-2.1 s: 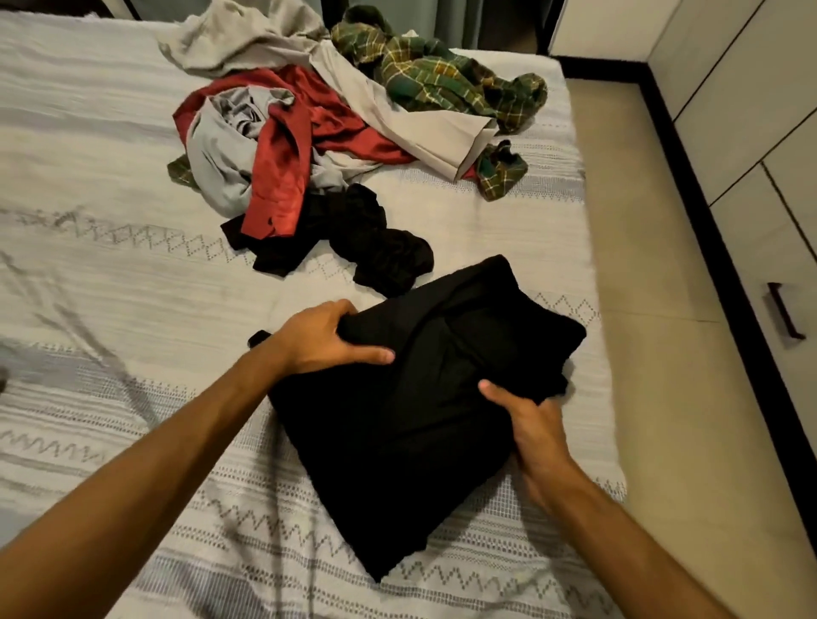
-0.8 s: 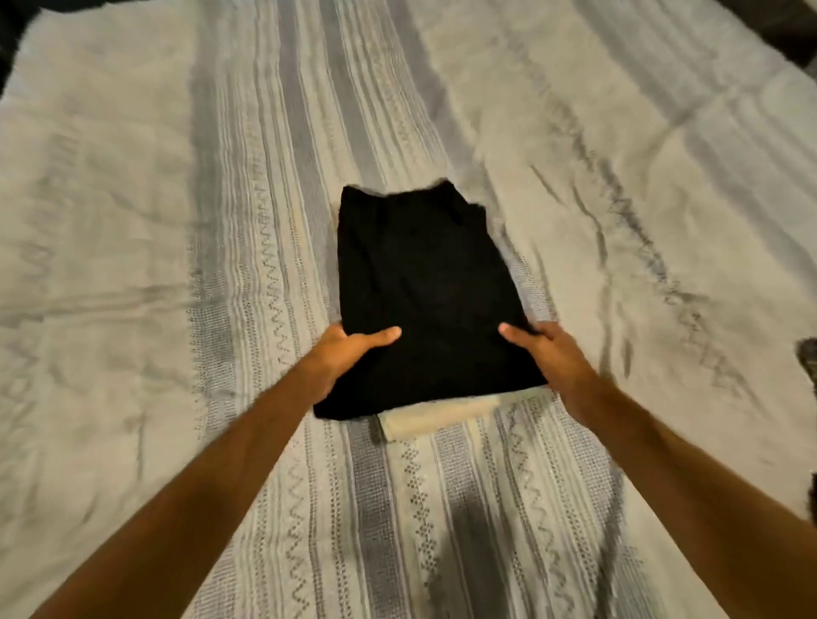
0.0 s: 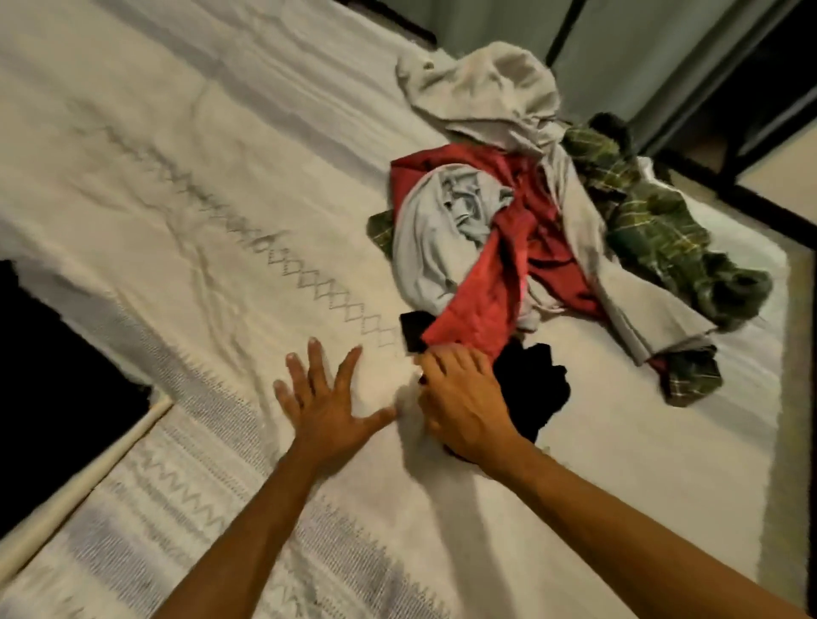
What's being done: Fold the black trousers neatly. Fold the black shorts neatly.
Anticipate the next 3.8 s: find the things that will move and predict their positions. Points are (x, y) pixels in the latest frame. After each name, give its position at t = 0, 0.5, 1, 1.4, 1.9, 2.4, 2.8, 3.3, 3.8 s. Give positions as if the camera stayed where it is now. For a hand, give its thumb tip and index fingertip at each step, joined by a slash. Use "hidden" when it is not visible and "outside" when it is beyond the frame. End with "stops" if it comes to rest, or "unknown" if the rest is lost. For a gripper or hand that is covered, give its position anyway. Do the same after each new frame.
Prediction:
black shorts: (517, 385) (490, 412) (570, 417) (766, 481) hidden hidden hidden hidden hidden
left hand: (398, 410)/(357, 348) (441, 388)/(393, 314) (443, 387)/(395, 311) (655, 389)/(655, 351) unknown
right hand: (431, 401)/(421, 365) (508, 385)/(537, 359) (672, 432)/(687, 446) outside unknown

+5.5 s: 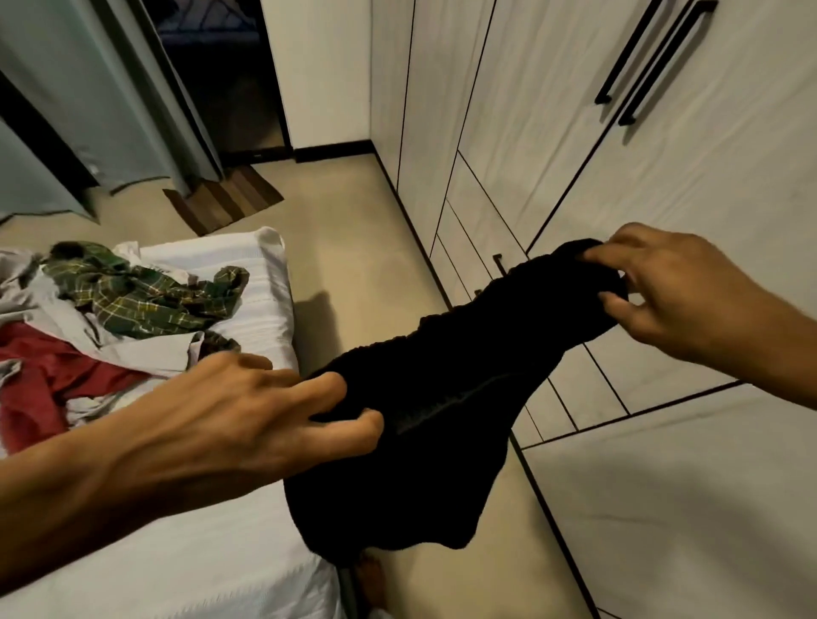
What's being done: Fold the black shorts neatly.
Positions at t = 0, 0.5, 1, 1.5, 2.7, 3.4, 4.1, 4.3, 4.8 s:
black shorts: (440, 402) (488, 377) (516, 335) (496, 385) (199, 276) (121, 485) (168, 529) (173, 511) (177, 557)
right hand: (606, 297)/(582, 256) (556, 248)/(538, 229) (565, 331)/(516, 233) (586, 379)/(476, 292) (217, 210)/(200, 194) (167, 564)/(154, 529) (204, 564)/(208, 541) (208, 486)/(203, 467) outside

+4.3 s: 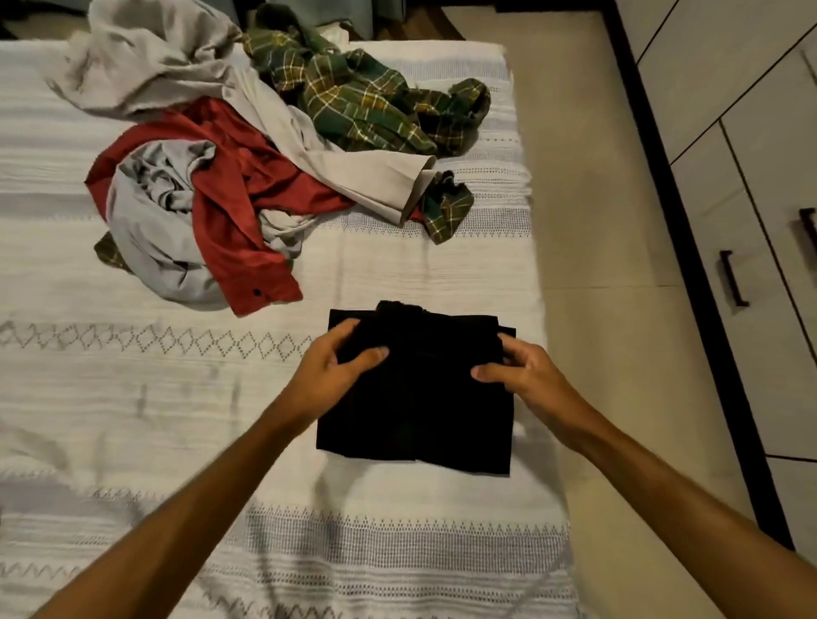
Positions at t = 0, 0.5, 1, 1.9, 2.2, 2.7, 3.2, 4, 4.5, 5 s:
black shorts: (419, 393) (414, 460) (414, 494) (413, 469) (412, 498) (409, 471) (408, 463) (411, 480) (410, 471) (415, 465)
left hand: (385, 351)/(387, 328) (357, 608)/(366, 567) outside/(352, 613) (340, 328)/(338, 331) (356, 394)/(362, 395) (323, 320)/(324, 318) (479, 409)/(471, 368) (448, 444)/(448, 438) (448, 418)/(429, 424) (453, 374)/(442, 375)
right hand: (474, 373)/(465, 343) outside/(461, 605) (486, 570)/(463, 544) (474, 348)/(489, 337) (496, 428)/(485, 411) (503, 375)/(494, 364) (471, 395)/(449, 396) (477, 428)/(460, 414) (527, 324)/(530, 311) (472, 360)/(469, 361)

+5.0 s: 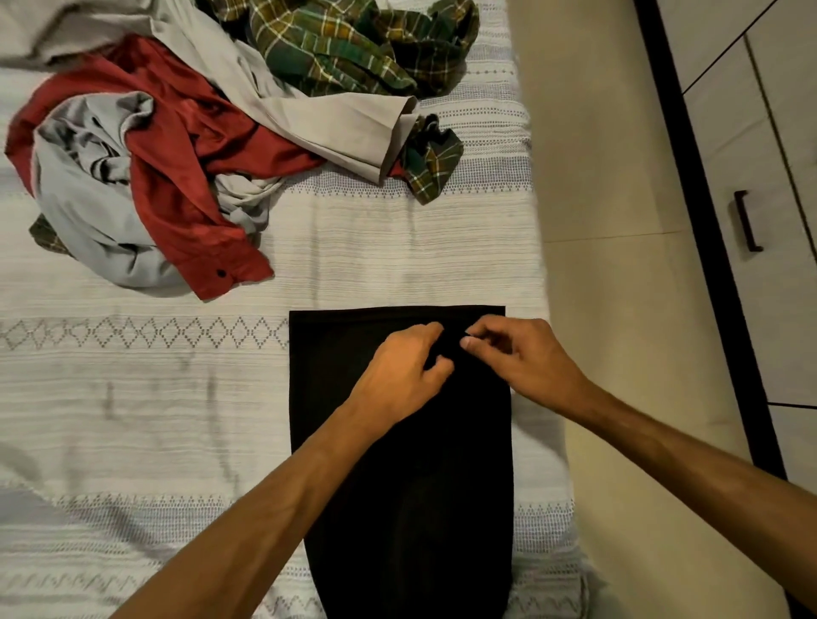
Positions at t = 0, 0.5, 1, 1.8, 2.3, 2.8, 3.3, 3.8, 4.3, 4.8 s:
black shorts: (408, 459) (406, 460) (408, 453) (410, 455) (408, 473) outside (357, 141) (429, 518) (424, 515) (435, 527)
left hand: (447, 356)/(435, 359) (351, 357)/(349, 352) (346, 385)/(340, 377) (306, 316)/(301, 314) (311, 330)/(306, 310) outside outside outside outside outside
right hand: (467, 341)/(464, 342) (484, 316)/(483, 332) (487, 312)/(497, 328) (499, 317)/(507, 314) (482, 335)/(489, 322) outside outside outside outside outside

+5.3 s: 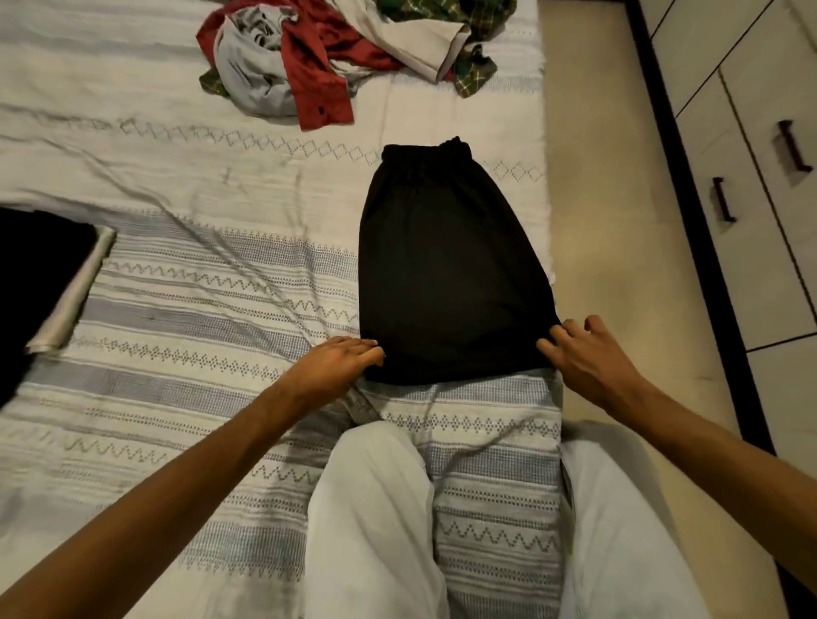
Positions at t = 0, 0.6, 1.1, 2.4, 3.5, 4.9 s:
black shorts: (447, 274) (443, 271) (447, 271) (450, 278) (430, 278) (425, 267)
left hand: (359, 368)/(384, 352) (365, 358)/(380, 345) (362, 345)/(383, 333) (511, 262)/(530, 273) (433, 261)/(466, 240) (379, 387)/(392, 348)
right hand: (581, 360)/(564, 352) (492, 375)/(492, 328) (382, 361)/(394, 350) (539, 324)/(539, 314) (481, 385)/(468, 339) (489, 346)/(481, 331)

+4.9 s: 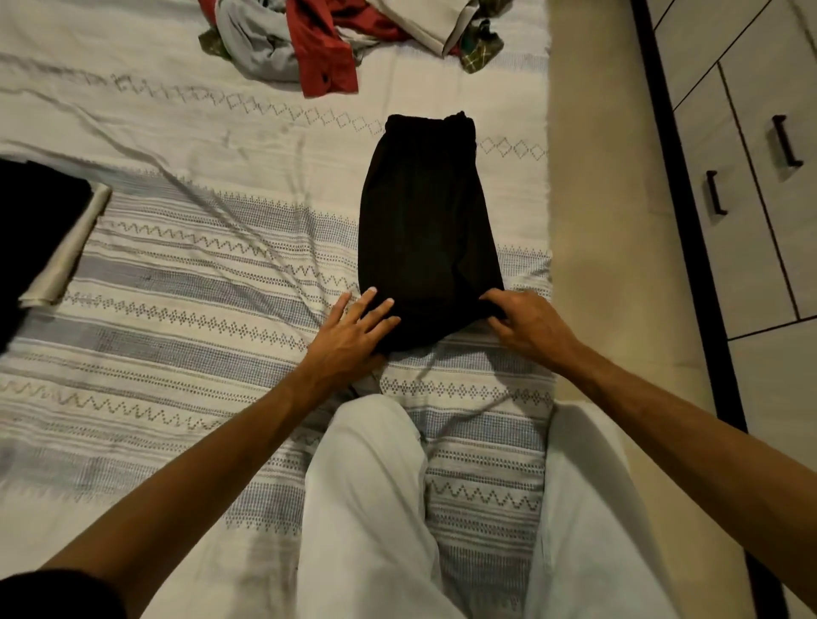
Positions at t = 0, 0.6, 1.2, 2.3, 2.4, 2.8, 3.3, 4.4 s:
black shorts: (428, 236) (428, 189) (426, 168) (428, 161) (426, 177) (422, 177) (410, 190) (103, 240)
left hand: (377, 354)/(391, 317) (391, 224)/(393, 216) (375, 119)/(378, 128) (408, 144)/(415, 136) (400, 181)/(412, 173) (382, 152)/(360, 157) (372, 200)/(348, 203) (80, 277)/(39, 251)
right hand: (488, 315)/(480, 300) (486, 223)/(481, 211) (467, 119)/(464, 122) (457, 143)/(451, 133) (461, 177)/(449, 175) (468, 153)/(472, 145) (424, 167)/(428, 168) (166, 165)/(159, 165)

